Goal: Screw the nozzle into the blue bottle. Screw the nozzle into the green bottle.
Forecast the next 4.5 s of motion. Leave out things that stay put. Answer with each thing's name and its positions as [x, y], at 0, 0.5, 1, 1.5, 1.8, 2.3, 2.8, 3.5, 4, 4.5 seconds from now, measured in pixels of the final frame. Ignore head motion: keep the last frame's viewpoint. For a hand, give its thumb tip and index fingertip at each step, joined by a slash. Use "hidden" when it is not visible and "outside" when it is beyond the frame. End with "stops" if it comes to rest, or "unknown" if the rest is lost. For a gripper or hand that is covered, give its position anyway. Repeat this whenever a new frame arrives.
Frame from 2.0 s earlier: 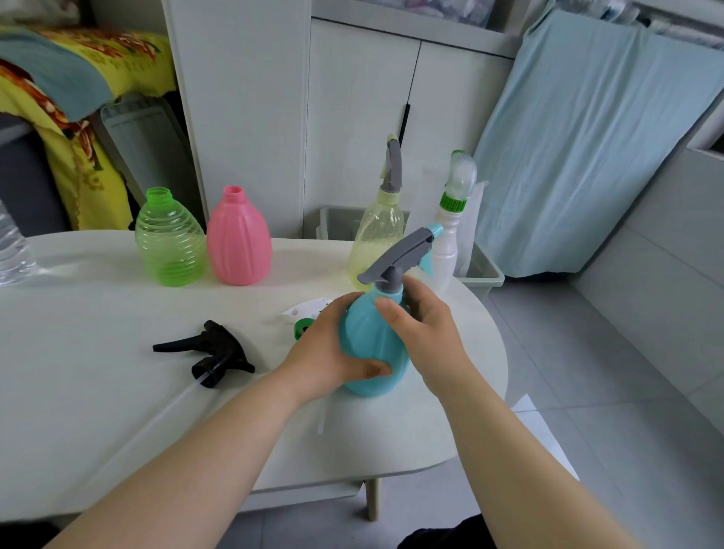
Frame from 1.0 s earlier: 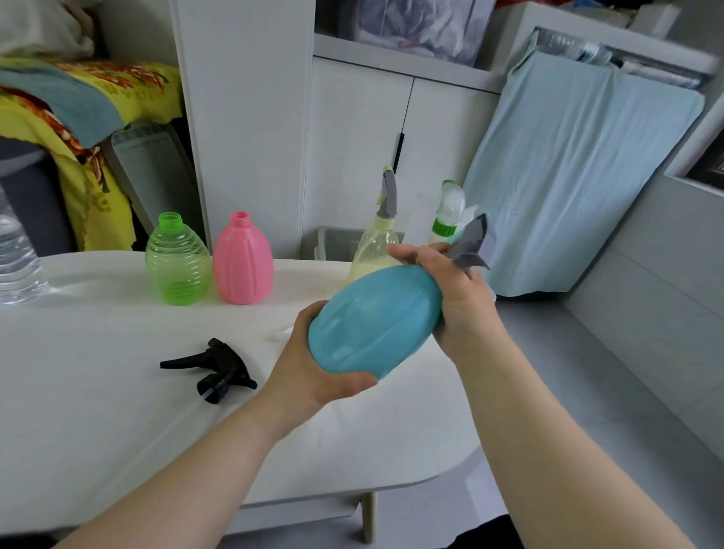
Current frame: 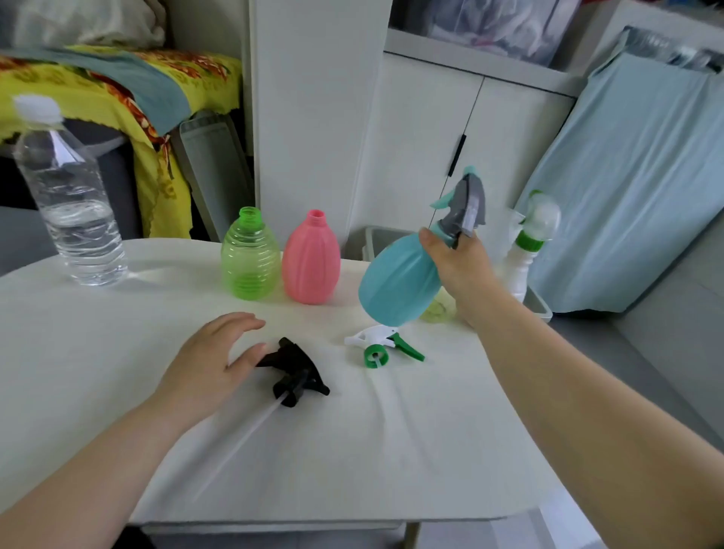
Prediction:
blue bottle: [403, 280] [374, 272] stops
gray spray nozzle with blue trigger: [464, 206] [398, 204] stops
green ribbed bottle: [250, 256] [250, 256] [250, 256] [250, 256] [250, 256] [250, 256] [250, 256] [252, 253] [264, 251] [407, 385]
white and green spray nozzle: [380, 343] [380, 343] [380, 343] [380, 343] [380, 343] [375, 339] [453, 324] [475, 326] [483, 341] [643, 280]
left hand: [264, 346]/[266, 322] [234, 347]/[243, 325] [233, 348]/[242, 324] [233, 349]/[239, 328] [218, 345]/[232, 334] [214, 353]/[226, 344] [217, 316]/[213, 295] [278, 255]/[223, 219] [296, 268]/[247, 214] [425, 417]/[408, 349]
right hand: [421, 224]/[425, 222] [367, 222]/[384, 220] [366, 230]/[381, 223] [383, 229]/[410, 222] [367, 320]/[383, 310] [367, 349]/[381, 351] [460, 331]/[435, 324] [471, 342]/[459, 332] [473, 352]/[465, 349] [619, 280]/[607, 269]

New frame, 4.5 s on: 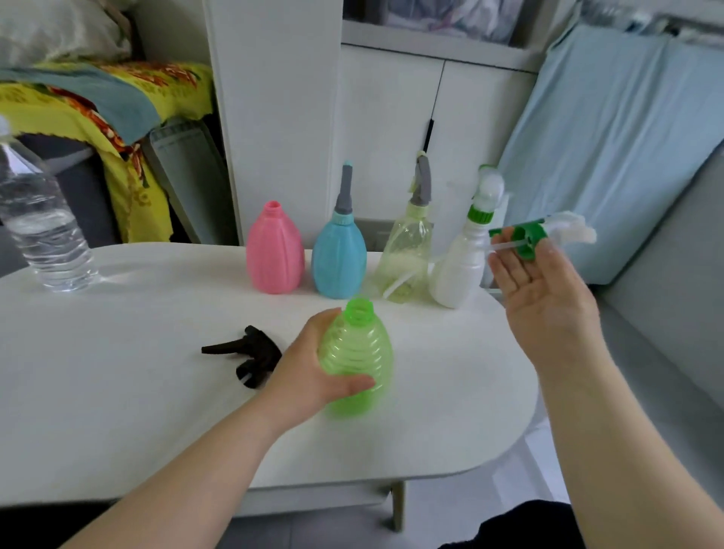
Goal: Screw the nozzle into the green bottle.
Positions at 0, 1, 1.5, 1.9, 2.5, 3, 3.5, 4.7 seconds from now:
white and green spray nozzle: [546, 232] [371, 277] [375, 280] [376, 278] [379, 277] [385, 281] [385, 282] [406, 280]
right hand: [538, 237]/[524, 228] [361, 319]/[362, 292] [349, 317]/[346, 297] [348, 314]/[374, 292] [341, 319]/[370, 292] [349, 316]/[362, 292] [347, 307]/[358, 292] [355, 294]/[357, 305]

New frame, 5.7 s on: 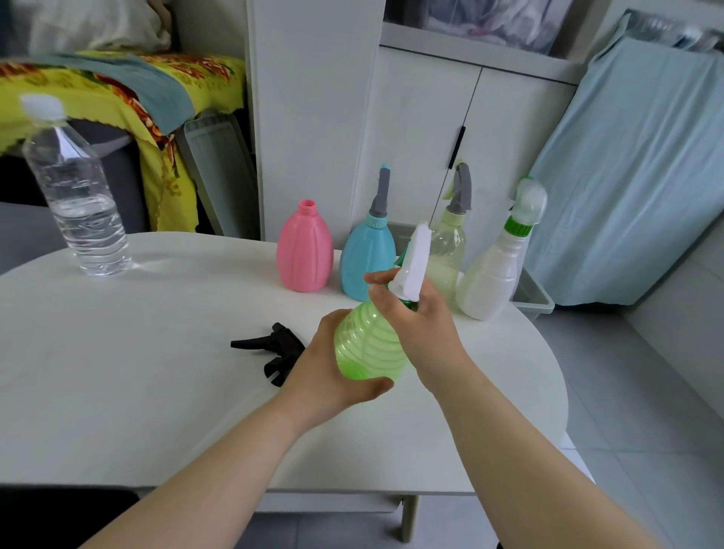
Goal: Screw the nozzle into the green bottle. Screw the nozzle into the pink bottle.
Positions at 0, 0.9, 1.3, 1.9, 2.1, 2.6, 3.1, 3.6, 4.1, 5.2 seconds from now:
green ribbed bottle: [372, 341] [212, 247] [223, 244] stops
white and green spray nozzle: [412, 266] [198, 176] [216, 177] stops
pink bottle: [304, 249] [304, 249] [304, 249] [304, 249] [304, 249] [304, 249] [304, 249] [304, 249] [304, 249] [326, 338]
black spray nozzle: [278, 350] [278, 350] [278, 350] [278, 350] [278, 346] [302, 344] [307, 339] [433, 314] [446, 320] [459, 325]
left hand: [390, 382]/[361, 318] [239, 261]/[216, 242] [245, 261]/[212, 232] [209, 341]/[200, 313] [205, 349]/[201, 322] [203, 351]/[201, 327] [203, 350]/[201, 328] [258, 304]/[248, 275] [306, 248]/[261, 210] [347, 374]/[314, 301]
right hand: [367, 285]/[370, 282] [335, 355]/[339, 327] [331, 354]/[334, 324] [286, 335]/[315, 322] [266, 364]/[297, 331] [310, 341]/[348, 346] [318, 349]/[325, 363] [433, 328]/[421, 325] [446, 325]/[435, 326] [443, 339]/[439, 328]

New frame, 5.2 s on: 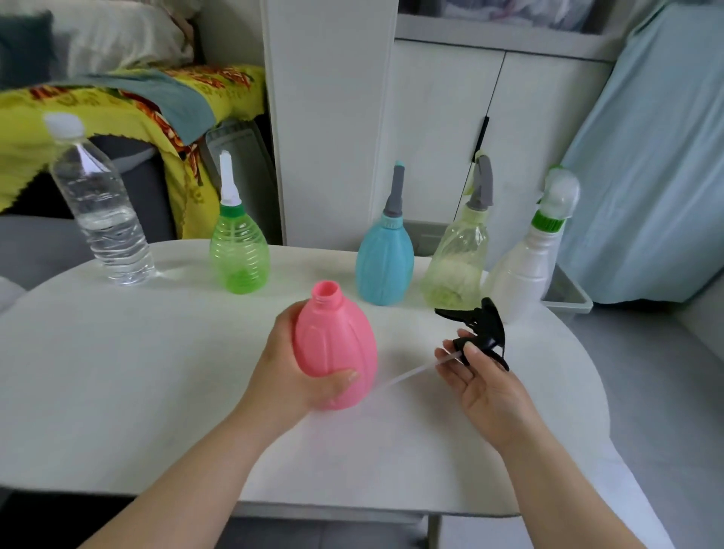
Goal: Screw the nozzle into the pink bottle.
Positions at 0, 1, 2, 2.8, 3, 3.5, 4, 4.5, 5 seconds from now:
pink bottle: [335, 346] [344, 354] [344, 360] [333, 361] [338, 359] stops
black spray nozzle: [480, 331] [391, 219] [352, 266] [363, 284] [366, 281] [337, 282] [346, 264] [363, 264] [365, 266]
right hand: [463, 345]/[458, 334] [359, 269]/[364, 247] [332, 310]/[327, 279] [323, 306]/[346, 289] [337, 308]/[333, 294] [332, 306]/[329, 289] [329, 306]/[338, 292] [332, 302]/[354, 294] [314, 301]/[327, 294]

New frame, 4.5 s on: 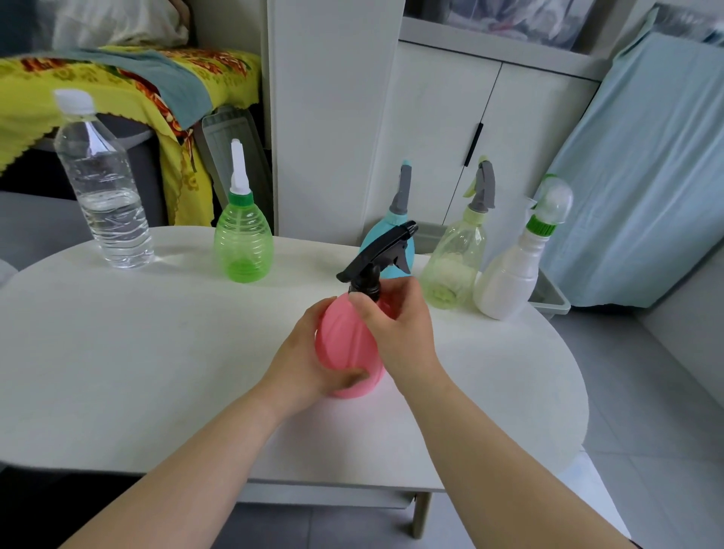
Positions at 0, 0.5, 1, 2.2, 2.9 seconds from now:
pink bottle: [348, 345] [350, 346] [342, 345] [334, 351] [311, 327]
black spray nozzle: [379, 257] [379, 259] [373, 254] [364, 262] [340, 254]
left hand: [367, 375]/[342, 298] [370, 372]/[340, 296] [361, 386]/[327, 311] [353, 395]/[333, 301] [345, 373]/[300, 280]
right hand: [348, 292]/[371, 285] [329, 291]/[341, 285] [327, 290]/[327, 293] [320, 308]/[317, 311] [303, 294]/[302, 275]

